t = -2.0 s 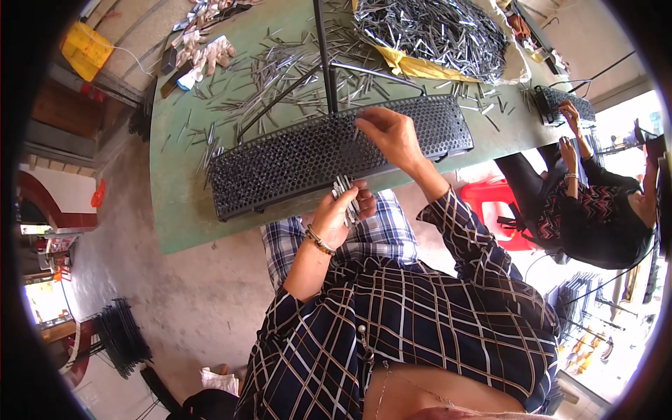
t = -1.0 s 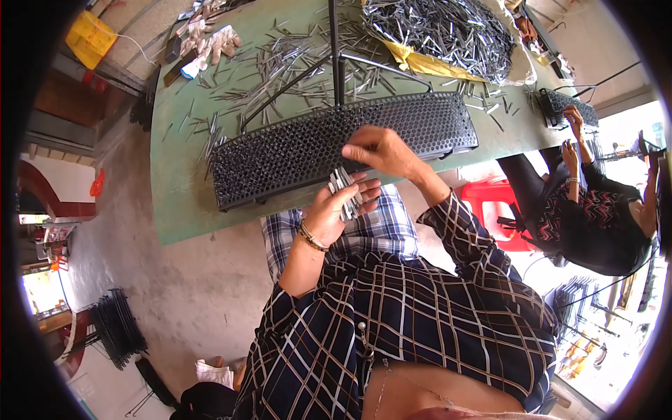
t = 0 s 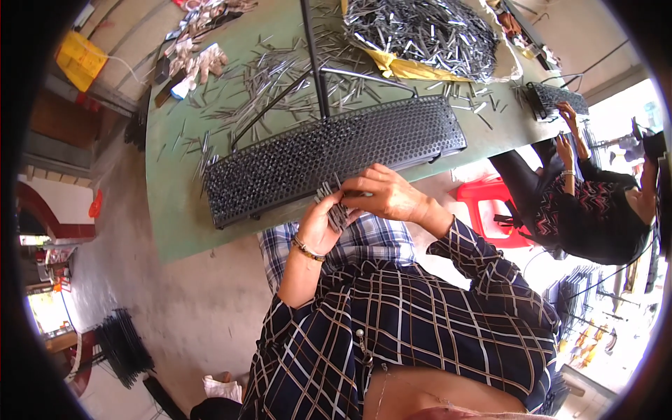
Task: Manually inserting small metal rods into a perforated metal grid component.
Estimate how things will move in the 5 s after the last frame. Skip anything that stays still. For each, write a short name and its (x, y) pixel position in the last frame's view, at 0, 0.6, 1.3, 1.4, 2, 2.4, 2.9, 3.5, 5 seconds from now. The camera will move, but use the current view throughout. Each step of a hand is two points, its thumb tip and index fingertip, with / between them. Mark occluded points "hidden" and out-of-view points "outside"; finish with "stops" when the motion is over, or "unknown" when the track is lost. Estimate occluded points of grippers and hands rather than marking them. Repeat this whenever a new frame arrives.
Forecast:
small metal rod: hidden hidden (362, 198) (362, 179) hidden hidden hidden hidden hidden
left hand: (335, 192)/(349, 188) (338, 190)/(355, 187) (350, 197)/(361, 197) (348, 193)/(359, 192) (351, 196)/(362, 193) (354, 199)/(361, 202) (353, 201)/(360, 203) (355, 201)/(362, 203) (342, 194)/(354, 196)
right hand: (361, 213)/(349, 202) (365, 189)/(364, 182) (362, 181)/(361, 177) (363, 164)/(362, 158) (351, 131)/(349, 120) (352, 128)/(351, 119) (354, 131)/(352, 120) (349, 140)/(344, 131) (350, 171)/(348, 169)

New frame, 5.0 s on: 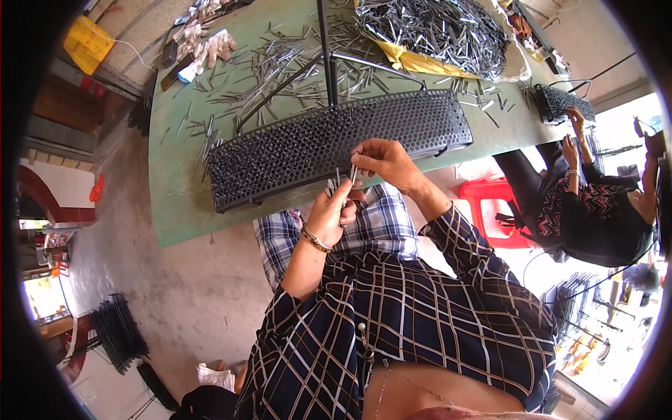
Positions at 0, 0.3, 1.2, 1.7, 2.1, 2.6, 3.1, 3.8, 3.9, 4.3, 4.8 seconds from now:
bundle of small metal rods: (336, 192) (337, 191) (333, 183) (334, 189) (334, 187) (328, 174) (330, 178) (347, 178) (352, 189) (342, 199) (341, 192)
small metal rod: (353, 174) (351, 145) hidden hidden hidden hidden hidden hidden hidden hidden hidden
small metal rod: hidden hidden (348, 168) (348, 120) hidden hidden hidden hidden hidden hidden hidden
left hand: (347, 182)/(358, 186) (347, 182)/(359, 186) (344, 176)/(354, 178) (344, 179)/(352, 181) (342, 180)/(351, 182) (331, 168)/(340, 170) (319, 140)/(330, 138) (343, 157)/(351, 157) (350, 169)/(356, 170) (350, 189)/(358, 187) (349, 182)/(356, 182)
right hand: (356, 159)/(354, 158) (360, 130)/(357, 126) (348, 154)/(345, 149) (356, 122)/(353, 113) (345, 124)/(341, 116) (340, 138)/(336, 129) (352, 214)/(347, 186) (413, 193)/(404, 181) (423, 173)/(415, 163) (392, 127)/(390, 117) (358, 118)/(356, 109)

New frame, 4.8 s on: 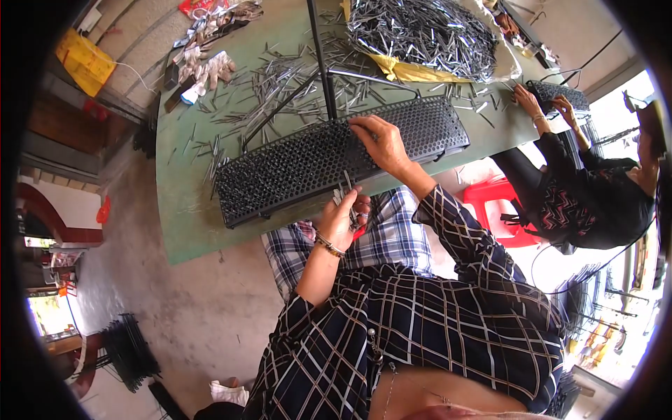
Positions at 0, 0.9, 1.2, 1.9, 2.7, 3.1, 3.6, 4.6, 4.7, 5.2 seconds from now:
right hand: (357, 129)/(354, 121) (356, 161)/(355, 161) (364, 127)/(365, 118) (356, 142)/(355, 133) (352, 173)/(354, 170) (367, 152)/(365, 153) (351, 164)/(350, 161) (336, 147)/(338, 141) stops

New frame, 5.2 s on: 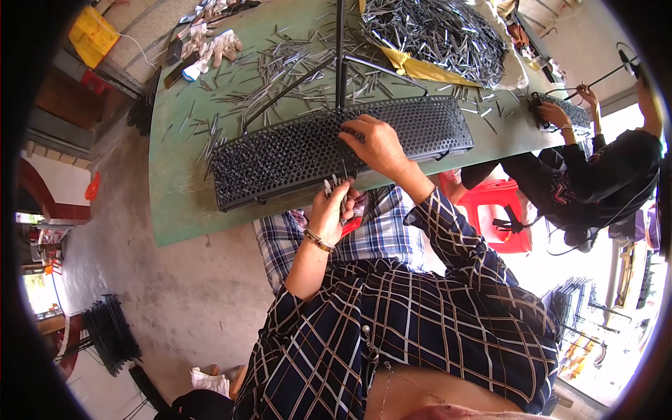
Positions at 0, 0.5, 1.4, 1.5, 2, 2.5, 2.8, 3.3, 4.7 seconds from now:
right hand: (345, 138)/(348, 134) (360, 123)/(359, 115) (352, 141)/(349, 133) (351, 141)/(349, 133) (354, 173)/(354, 171) (361, 125)/(363, 116) (355, 141)/(355, 131) (352, 171)/(352, 169) (349, 135)/(349, 129)

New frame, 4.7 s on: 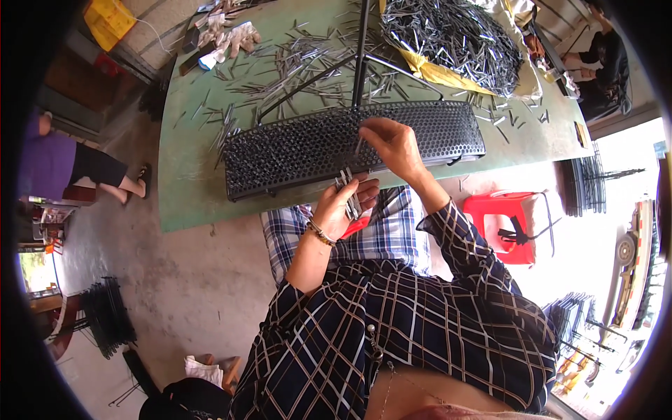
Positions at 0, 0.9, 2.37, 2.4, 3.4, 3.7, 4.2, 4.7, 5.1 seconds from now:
left hand: (355, 179)/(366, 175) (355, 181)/(362, 176) (345, 190)/(359, 180) (345, 190)/(359, 180) (352, 186)/(359, 180) (351, 184)/(358, 178) (355, 195)/(363, 182) stops
right hand: (364, 134)/(364, 128) (354, 162)/(354, 160) (340, 152)/(344, 145) (341, 154)/(345, 148) (342, 151)/(344, 144) (349, 172)/(350, 167) (354, 135)/(356, 130) (348, 146)/(352, 142) (349, 147)/(351, 141)

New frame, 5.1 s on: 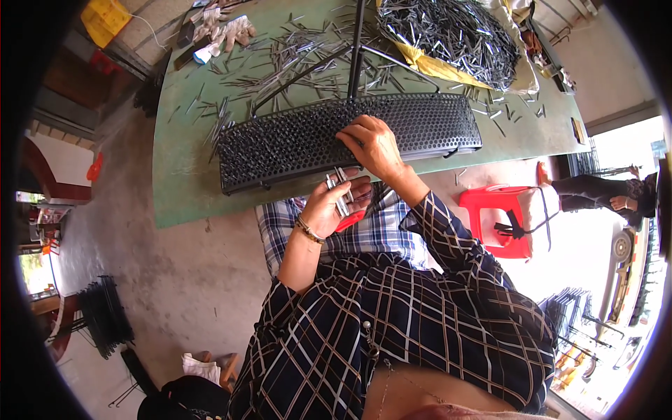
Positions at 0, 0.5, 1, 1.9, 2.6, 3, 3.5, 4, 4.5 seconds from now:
bundle of small metal rods: (339, 192) (340, 191) (345, 197) (345, 199) (344, 198) (345, 194) (347, 202) (350, 201) (343, 204)
small metal rod: hidden hidden hidden hidden hidden hidden hidden (346, 180) (332, 142)
left hand: (349, 182)/(358, 172) (349, 178)/(359, 171) (353, 180)/(366, 173) (355, 184)/(366, 177) (354, 188)/(365, 176) (353, 191)/(369, 174) (350, 195)/(366, 182) (356, 191)/(371, 182) (345, 185)/(359, 179)
right hand: (345, 138)/(347, 133) (342, 163)/(343, 157) (363, 118)/(364, 113) (354, 136)/(353, 129) (356, 136)/(357, 130) (356, 135)/(359, 128) (345, 182)/(344, 175) (348, 167)/(347, 167) (337, 129)/(340, 124)

